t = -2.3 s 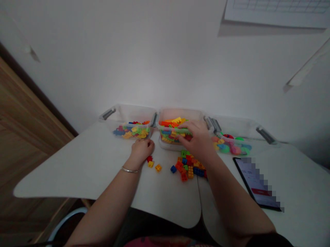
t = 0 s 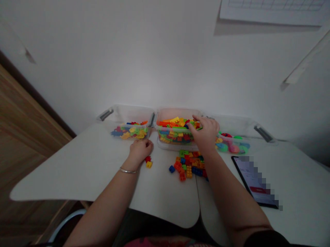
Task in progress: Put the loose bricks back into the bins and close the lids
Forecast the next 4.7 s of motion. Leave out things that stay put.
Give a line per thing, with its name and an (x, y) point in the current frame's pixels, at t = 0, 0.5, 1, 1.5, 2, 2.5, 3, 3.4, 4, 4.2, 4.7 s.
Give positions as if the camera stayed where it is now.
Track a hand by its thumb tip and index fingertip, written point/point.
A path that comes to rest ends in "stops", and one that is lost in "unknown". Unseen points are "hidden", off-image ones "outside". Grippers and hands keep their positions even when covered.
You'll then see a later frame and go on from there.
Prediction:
small yellow brick: (148, 165) (148, 165) (149, 165) (153, 168) (156, 173) (158, 160) (190, 121) hidden hidden hidden hidden
small red brick: (147, 159) (147, 159) (147, 159) (147, 159) (147, 159) (147, 159) (147, 159) (147, 159) (147, 159) (147, 159) (154, 164)
right hand: (191, 122)/(193, 117) (179, 130)/(177, 126) (153, 170)/(147, 166) (153, 166)/(150, 165) (155, 175)/(155, 169) (157, 163)/(158, 160) (189, 122)/(191, 120) (189, 123)/(191, 119) (157, 152)/(157, 151) (152, 168)/(148, 159) (154, 167)/(154, 165)

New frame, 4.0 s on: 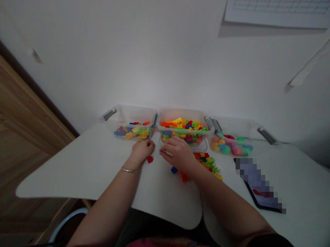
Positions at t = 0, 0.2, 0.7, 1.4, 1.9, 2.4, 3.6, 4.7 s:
small red brick: (150, 159) (150, 159) (156, 164) (165, 158) (192, 122) hidden hidden hidden
small blue brick: (174, 169) (174, 169) (174, 169) (174, 169) (174, 169) (174, 169) (172, 170) (208, 116)
right hand: (160, 152)/(160, 151) (155, 168)/(150, 159) (156, 167)/(156, 165) (166, 161)/(163, 159) (192, 125)/(193, 121) (191, 125)/(193, 119) (177, 168)/(173, 167) (208, 119)/(211, 115)

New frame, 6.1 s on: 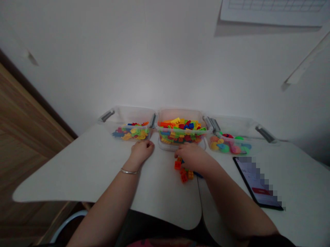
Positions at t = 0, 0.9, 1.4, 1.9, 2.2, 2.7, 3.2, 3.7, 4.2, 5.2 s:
orange brick: (177, 165) (170, 161) (167, 158) (209, 114) (207, 117) (204, 125) (204, 125) (204, 125) (204, 125) hidden
small yellow brick: (179, 160) (179, 160) (179, 160) (179, 160) (179, 160) (179, 160) (179, 160) (177, 160) (176, 159) (184, 122)
right hand: (184, 162)/(176, 160) (172, 160)/(169, 160) (167, 162)/(168, 158) (209, 117)/(212, 114) (207, 119)/(209, 117) (207, 120)/(208, 116) (181, 148)/(176, 145) (180, 159)/(174, 159) (178, 157)/(175, 158) (184, 123)/(184, 120)

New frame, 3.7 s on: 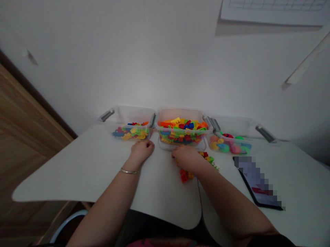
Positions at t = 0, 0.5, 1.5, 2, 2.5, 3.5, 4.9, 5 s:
small yellow brick: (177, 160) (176, 159) (184, 122) hidden hidden hidden hidden hidden
pile of colorful bricks: (197, 166) (197, 166) (197, 166) (197, 166) (197, 167) (191, 166) (187, 164) (187, 164)
left hand: (152, 145)/(152, 146) (152, 145)/(152, 146) (152, 145)/(152, 146) (152, 145)/(153, 146) (153, 145)/(152, 147) (153, 145)/(152, 147) (179, 175)/(183, 164) (177, 173)/(182, 162)
right hand: (179, 159)/(174, 159) (177, 157)/(174, 157) (184, 122)/(184, 119) (185, 123)/(184, 120) (203, 158)/(206, 147) (196, 163)/(199, 154) (194, 165)/(196, 153) (194, 165)/(196, 154)

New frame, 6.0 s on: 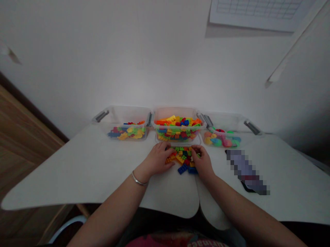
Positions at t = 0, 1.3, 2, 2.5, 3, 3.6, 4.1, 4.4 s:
pile of colorful bricks: (183, 159) (175, 156) stops
small yellow brick: hidden hidden hidden (187, 111) (177, 118) hidden hidden hidden
left hand: (173, 164)/(175, 154) (153, 145)/(151, 142) stops
right hand: (191, 149)/(191, 148) (168, 151)/(162, 149) (168, 148)/(163, 147) (187, 115)/(188, 112) (176, 119)/(175, 114) (170, 146)/(164, 144) (156, 155)/(160, 153) (156, 156)/(161, 152)

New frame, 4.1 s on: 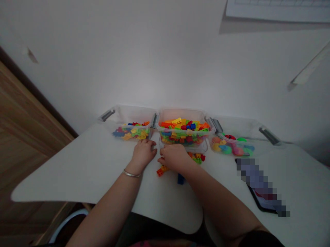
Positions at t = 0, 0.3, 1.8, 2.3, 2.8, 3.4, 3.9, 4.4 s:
small orange brick: (161, 159) (161, 159) (199, 122) hidden hidden hidden hidden hidden
small green brick: (164, 163) (164, 163) (164, 163) (164, 163) (164, 163) (163, 159) (180, 122) (181, 125)
right hand: (159, 159)/(163, 156) (158, 159)/(164, 156) (204, 118)/(206, 114) (183, 133)/(180, 127) (165, 159)/(159, 159) (164, 161)/(159, 159) (179, 125)/(180, 125) (181, 125)/(182, 126)

